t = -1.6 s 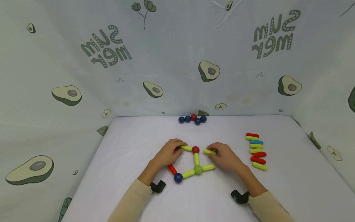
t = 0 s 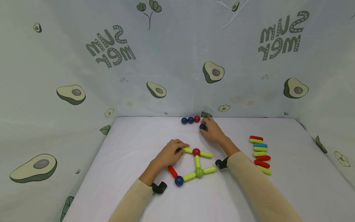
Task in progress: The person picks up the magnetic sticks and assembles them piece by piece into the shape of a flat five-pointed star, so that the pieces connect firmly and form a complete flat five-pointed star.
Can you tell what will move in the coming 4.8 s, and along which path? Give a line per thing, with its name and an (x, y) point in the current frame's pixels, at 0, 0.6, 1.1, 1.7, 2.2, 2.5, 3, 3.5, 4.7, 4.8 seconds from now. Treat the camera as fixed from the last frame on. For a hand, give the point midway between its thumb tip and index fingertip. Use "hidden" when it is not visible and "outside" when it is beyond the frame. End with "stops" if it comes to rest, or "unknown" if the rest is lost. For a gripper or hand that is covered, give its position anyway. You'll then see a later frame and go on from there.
yellow-green magnetic stick: (206, 155) (206, 155) (207, 155) (206, 155) (207, 155) (206, 157) (205, 158) (204, 168) (192, 178) (192, 178)
dark blue magnetic ball: (203, 127) (214, 144) (217, 156) (217, 156) (216, 157) (216, 160) (215, 162) (209, 180) (187, 188) (186, 188)
yellow-green magnetic stick: (265, 170) (265, 170) (265, 170) (265, 170) (265, 170) (265, 170) (265, 170) hidden (231, 165) (225, 165)
left hand: (193, 150) (194, 151) (194, 151) (203, 155) (216, 173) (214, 171) (208, 160) (205, 162) (202, 166) (202, 166)
right hand: (207, 127) (221, 145) (223, 157) (224, 157) (224, 159) (223, 162) (222, 164) (241, 165) (235, 167) (229, 167)

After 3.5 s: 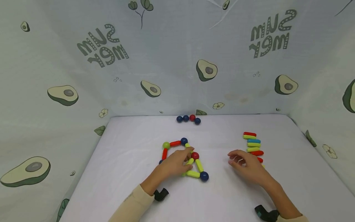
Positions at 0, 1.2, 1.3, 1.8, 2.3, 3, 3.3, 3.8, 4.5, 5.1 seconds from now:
yellow-green magnetic stick: (199, 165) (188, 175) (188, 175) (188, 175) (188, 175) stops
dark blue magnetic ball: (204, 176) (183, 185) (182, 185) (183, 185) (183, 185) (185, 187) stops
yellow-green magnetic stick: hidden (226, 161) (220, 161) (203, 165) (203, 166) (203, 166) (203, 165) (204, 165) (203, 165) (201, 162)
red magnetic stick: (259, 160) (259, 160) (259, 160) (259, 160) (259, 160) (259, 160) (256, 159) (238, 156) (204, 150) (200, 148)
right hand: (235, 161) (230, 163) (224, 163) (207, 167) (223, 162) (260, 164) (262, 163) (242, 160) (208, 151) (206, 135)

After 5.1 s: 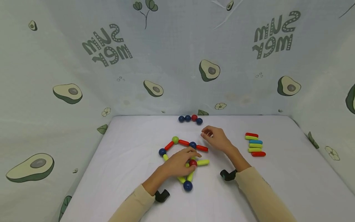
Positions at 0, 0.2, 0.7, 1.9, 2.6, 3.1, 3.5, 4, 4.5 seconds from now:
dark blue magnetic ball: (187, 186) (189, 186) (188, 187) (187, 184) (187, 184) (186, 184) (185, 184) (171, 178) hidden
yellow-green magnetic stick: (203, 162) (204, 162) (204, 163) (203, 161) (202, 159) (202, 159) (202, 160) (199, 169) (192, 175)
red magnetic stick: (202, 148) (203, 148) (203, 148) (203, 148) (203, 149) (203, 151) (204, 151) (206, 162) (201, 169)
dark blue magnetic ball: (199, 121) (199, 121) (199, 123) (212, 150) (212, 153) (212, 156) (213, 157) (210, 173) (200, 181)
right hand: (208, 135) (208, 127) (206, 123) (218, 151) (217, 154) (217, 157) (217, 158) (230, 155) (267, 156)

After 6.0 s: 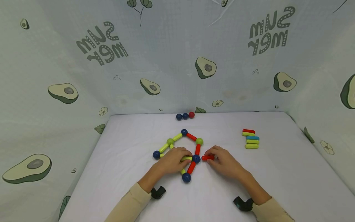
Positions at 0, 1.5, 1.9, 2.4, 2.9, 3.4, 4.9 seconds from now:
dark blue magnetic ball: (156, 155) (155, 153) (155, 154) (155, 153) (154, 157) (153, 163) (154, 169)
red magnetic stick: (191, 168) (188, 174) (188, 174) (188, 174) (188, 173) (191, 168) (195, 168)
dark blue magnetic ball: (186, 178) (182, 179) (183, 179) (182, 180) (184, 179) (189, 179) (195, 179)
yellow-green magnetic stick: (252, 146) (251, 150) (233, 148) (211, 148) (205, 146) (201, 143) (199, 141)
red magnetic ball: (191, 115) (191, 115) (191, 115) (191, 115) (191, 115) (191, 115) (211, 138)
left hand: (199, 160) (205, 164) (205, 164) (205, 164) (205, 163) (200, 159) (201, 159)
right hand: (213, 160) (258, 152) (238, 150) (216, 151) (210, 147) (206, 129) (217, 139)

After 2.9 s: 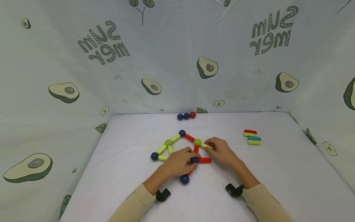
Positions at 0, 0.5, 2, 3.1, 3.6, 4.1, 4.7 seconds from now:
yellow-green magnetic stick: (163, 158) hidden hidden (165, 169) (165, 168) (164, 168) (160, 159)
dark blue magnetic ball: (155, 157) (154, 163) (155, 169) (157, 171) (156, 170) (156, 170) (151, 157)
red magnetic stick: (189, 174) (192, 168) (196, 168) (196, 171) (196, 172) (195, 172) (184, 175)
dark blue magnetic ball: (185, 179) (190, 179) (196, 179) (196, 179) (195, 180) (194, 180) (180, 181)
red magnetic stick: (205, 160) (204, 156) (204, 153) (204, 154) (203, 152) (203, 152) (201, 160)
yellow-green magnetic stick: (206, 146) (203, 144) (200, 141) (201, 142) (201, 143) (201, 144) (203, 151)
red magnetic ball: (192, 115) (192, 115) (213, 139) (210, 143) (210, 145) (210, 146) (211, 158)
left hand: (206, 163) (201, 159) (203, 160) (210, 157) (209, 156) (208, 155) (199, 162)
right hand: (211, 147) (207, 129) (218, 139) (216, 143) (216, 145) (216, 147) (217, 151)

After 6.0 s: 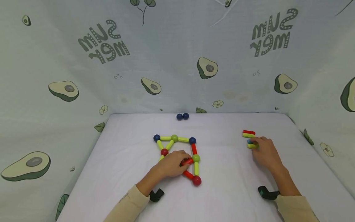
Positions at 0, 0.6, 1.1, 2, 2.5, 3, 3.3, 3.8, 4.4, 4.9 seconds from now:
yellow-green magnetic stick: (252, 146) (235, 149) (212, 155) (206, 159) stops
light blue magnetic stick: (251, 141) (251, 141) (251, 141) (251, 141) (254, 144) (237, 145) (223, 144) (208, 145) (204, 146) (203, 145)
left hand: (197, 164) (196, 164) (196, 163) (200, 159) (201, 162) (201, 163) (202, 163) (201, 163) (209, 163) (207, 163)
right hand: (260, 147) (241, 151) (216, 157) (239, 146) (261, 145) (242, 146) (228, 145) (212, 146) (207, 137) (195, 119)

